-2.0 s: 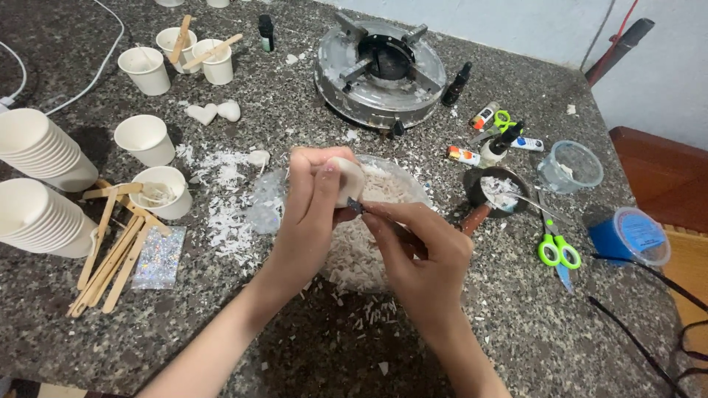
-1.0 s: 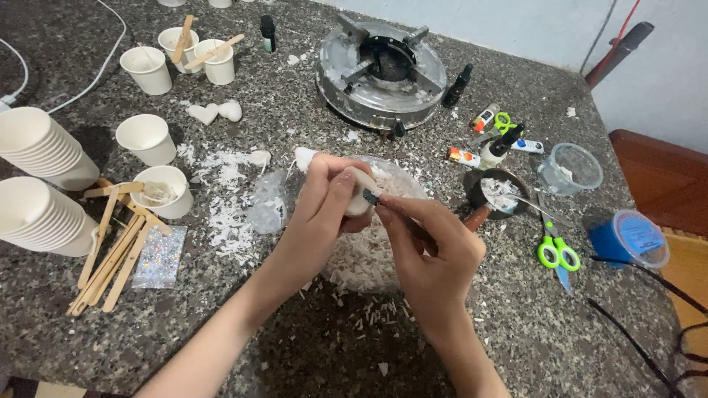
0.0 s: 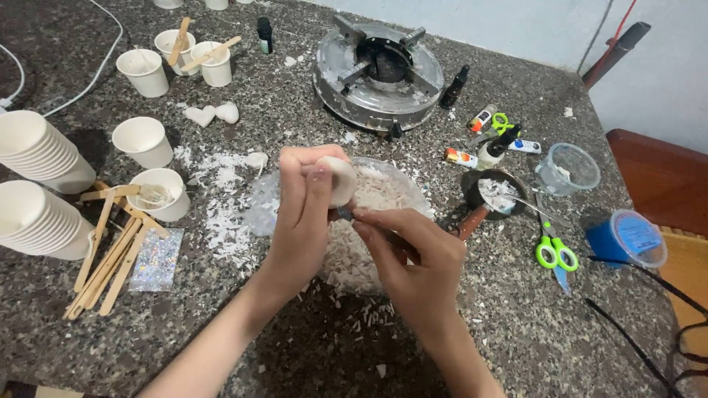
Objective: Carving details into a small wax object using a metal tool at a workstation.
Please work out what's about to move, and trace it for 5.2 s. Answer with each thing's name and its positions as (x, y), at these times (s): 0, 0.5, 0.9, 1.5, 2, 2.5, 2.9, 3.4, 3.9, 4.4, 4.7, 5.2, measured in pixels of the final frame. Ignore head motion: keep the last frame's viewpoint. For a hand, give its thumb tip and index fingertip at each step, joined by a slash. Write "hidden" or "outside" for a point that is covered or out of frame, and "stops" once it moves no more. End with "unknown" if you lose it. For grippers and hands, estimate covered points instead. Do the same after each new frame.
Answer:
small white wax piece: (340, 181) (341, 182) (351, 190) (349, 189) (342, 183) (353, 193) (349, 192) (349, 195) (349, 192) (353, 200) (348, 190) (349, 195)
small metal carving blade: (348, 214) (351, 212) (367, 201) (369, 199) (351, 210) (368, 198) (364, 205) (376, 194) (350, 213) (385, 188) (342, 218) (364, 201)
left hand: (323, 168)/(336, 167) (326, 168)/(339, 169) (338, 175)/(348, 171) (333, 169)/(353, 176) (325, 160)/(337, 168) (339, 174)/(360, 183) (332, 169)/(351, 179) (333, 175)/(347, 183) (329, 172)/(347, 179) (340, 178)/(359, 185) (326, 174)/(346, 182) (329, 173)/(349, 180)
right hand: (357, 224)/(360, 216) (362, 224)/(363, 215) (377, 212)/(379, 202) (378, 210)/(378, 207) (366, 211)/(361, 209) (377, 201)/(379, 198) (370, 215)/(370, 210) (382, 204)/(381, 198) (361, 214)/(362, 213) (390, 199)/(391, 194) (354, 216)/(350, 215) (375, 204)/(377, 202)

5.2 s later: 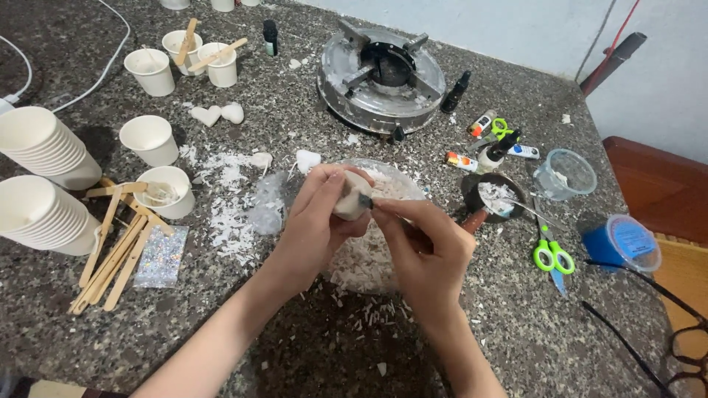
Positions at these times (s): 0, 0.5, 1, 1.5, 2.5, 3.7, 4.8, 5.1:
small white wax piece: (353, 196) (353, 192) (353, 193) (353, 198) (353, 199) (356, 199) (337, 178) (336, 157)
small metal carving blade: (367, 202) (345, 219) (350, 217) (387, 190) (392, 188) (385, 193) (370, 194) (362, 181)
left hand: (333, 174)/(352, 182) (331, 174)/(348, 183) (334, 177)/(352, 186) (337, 179)/(356, 189) (334, 177)/(353, 187) (338, 178)/(355, 188) (345, 171)/(345, 156) (345, 162)/(339, 132)
right hand: (378, 205)/(380, 203) (360, 219)/(357, 218) (365, 217)/(361, 216) (395, 202)/(394, 199) (401, 199)/(401, 194) (388, 204)/(384, 200) (377, 202)/(374, 190) (368, 189)/(366, 177)

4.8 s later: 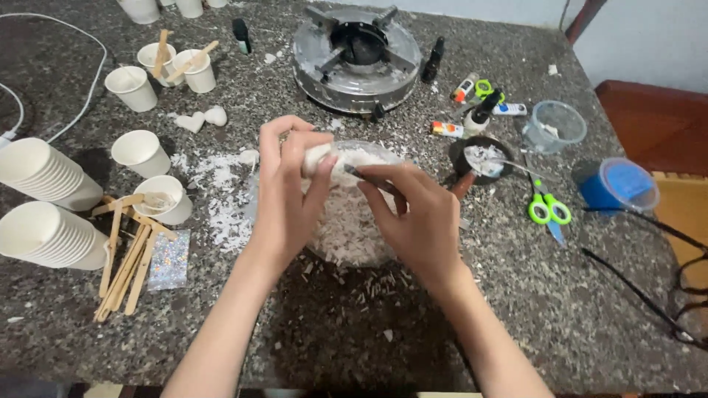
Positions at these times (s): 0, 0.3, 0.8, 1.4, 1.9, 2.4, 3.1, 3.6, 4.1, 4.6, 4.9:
small white wax piece: (322, 161) (322, 142) (332, 135) (344, 152) (345, 163) (336, 157) (341, 145) (342, 151) (353, 159) (356, 159) (361, 165)
small metal carving blade: (356, 172) (346, 161) (362, 155) (365, 170) (384, 153) (357, 176) (372, 158) (360, 169) (367, 169) (366, 171) (377, 157)
left hand: (329, 154)/(326, 139) (331, 146)/(321, 118) (350, 166)/(325, 104) (350, 181)/(336, 123) (347, 192)/(336, 138) (346, 188)/(327, 125) (349, 172)/(335, 116) (348, 180)/(330, 116) (363, 192)/(351, 130) (367, 192)/(354, 131) (371, 199)/(361, 138)
right hand: (364, 179)/(359, 168) (353, 167)/(349, 156) (372, 165)/(366, 156) (372, 173)/(375, 170) (389, 156)/(390, 153) (367, 185)/(371, 177) (376, 171)/(377, 160) (368, 178)/(369, 151) (373, 177)/(376, 141) (372, 180)/(375, 142) (377, 166)/(374, 145)

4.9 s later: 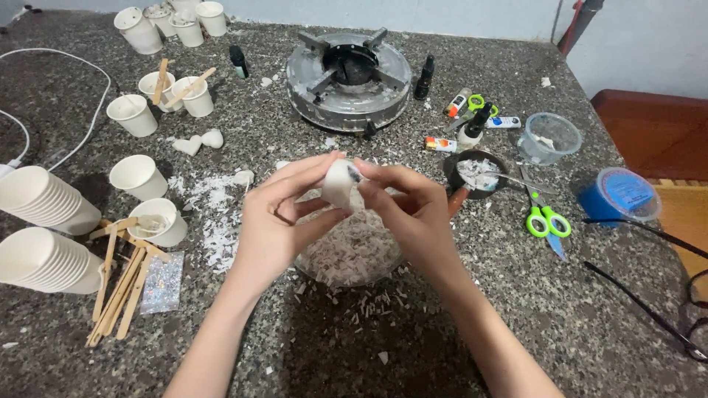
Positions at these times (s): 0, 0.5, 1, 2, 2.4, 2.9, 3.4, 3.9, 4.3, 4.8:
small white wax piece: (340, 182) (333, 180) (332, 185) (332, 183) (327, 176) (318, 175) (328, 177) (334, 183) (331, 180) (334, 185)
small metal carving blade: (355, 175) (343, 189) (350, 178) (344, 185) (346, 181) (347, 181) (337, 194) (343, 187) (338, 192) (343, 185)
left hand: (352, 216)/(337, 157) (342, 213)/(325, 154) (343, 218)/(325, 157) (346, 216)/(325, 158) (331, 202)/(325, 151) (327, 195)/(319, 149) (341, 207)/(325, 151) (344, 211)/(325, 158) (339, 206)/(320, 152) (343, 211)/(325, 160)
right hand: (355, 183)/(351, 163) (350, 202)/(352, 171) (355, 191)/(350, 177) (352, 194)/(352, 175) (354, 189)/(347, 165) (355, 188)/(347, 160) (348, 201)/(345, 155) (349, 194)/(346, 168) (343, 200)/(340, 166) (348, 191)/(346, 171)

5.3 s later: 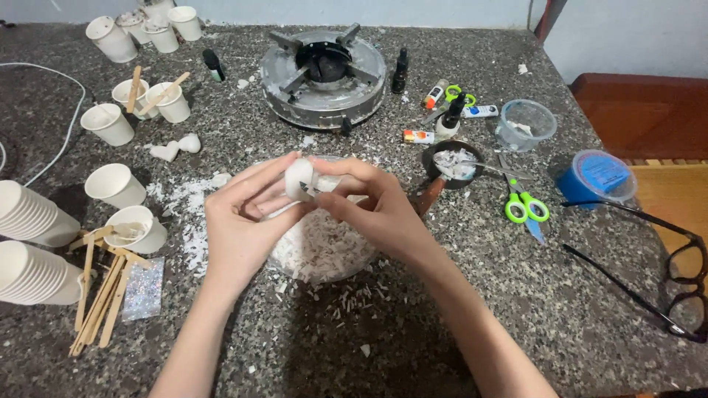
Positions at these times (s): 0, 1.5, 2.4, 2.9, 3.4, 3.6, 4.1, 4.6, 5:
small white wax piece: (301, 179) (304, 192) (306, 190) (311, 196) (308, 194) (311, 199) (282, 171) (292, 180) (299, 190)
small metal carving blade: (309, 190) (314, 194) (311, 197) (319, 184) (314, 199) (319, 190) (329, 171) (307, 192) (308, 199)
left hand: (314, 205)/(287, 154) (316, 224)/(298, 167) (319, 222)/(298, 166) (319, 229)/(301, 175) (318, 223)/(297, 173) (318, 225)/(302, 176) (292, 195)/(279, 143) (303, 206)/(295, 152) (309, 218)/(302, 163)
right hand: (314, 193)/(305, 159) (321, 199)/(310, 166) (322, 202)/(309, 165) (325, 189)/(315, 175) (323, 206)/(310, 175) (326, 198)/(318, 179) (340, 178)/(328, 161) (317, 200)/(303, 161) (318, 203)/(304, 172)

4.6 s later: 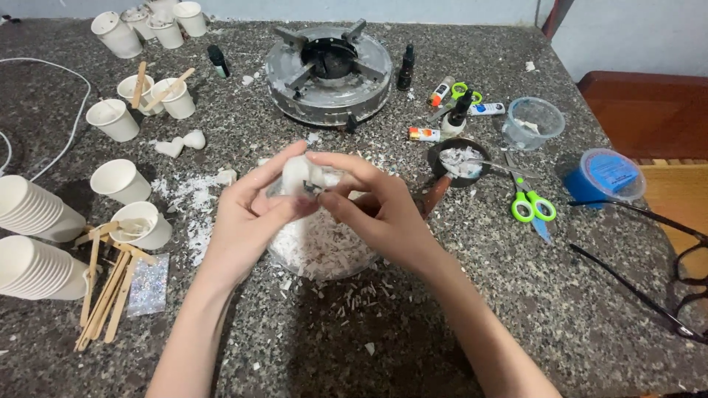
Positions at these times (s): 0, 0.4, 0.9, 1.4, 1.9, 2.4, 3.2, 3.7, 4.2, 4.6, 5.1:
small white wax piece: (298, 177) (304, 187) (303, 187) (310, 193) (312, 198) (304, 192) (292, 170) (277, 164) (301, 173) stops
small metal carving blade: (313, 189) (314, 196) (313, 205) (322, 190) (323, 188) (312, 212) (320, 180) (318, 172) (297, 188) (322, 165) (333, 159)
left hand: (308, 202)/(300, 149) (314, 215)/(307, 159) (310, 213)/(303, 158) (318, 216)/(311, 158) (319, 224)/(314, 162) (309, 221)/(300, 162) (293, 190)/(282, 150) (292, 186)/(270, 135) (313, 201)/(290, 158) (313, 203)/(290, 161) (312, 196)/(289, 156)
right hand: (323, 196)/(309, 157) (324, 200)/(310, 168) (325, 213)/(309, 174) (328, 202)/(312, 173) (329, 199)/(315, 176) (322, 219)/(303, 180) (334, 194)/(318, 168) (332, 181)/(323, 176) (315, 193)/(305, 186) (338, 173)/(335, 171) (346, 167)/(343, 169)

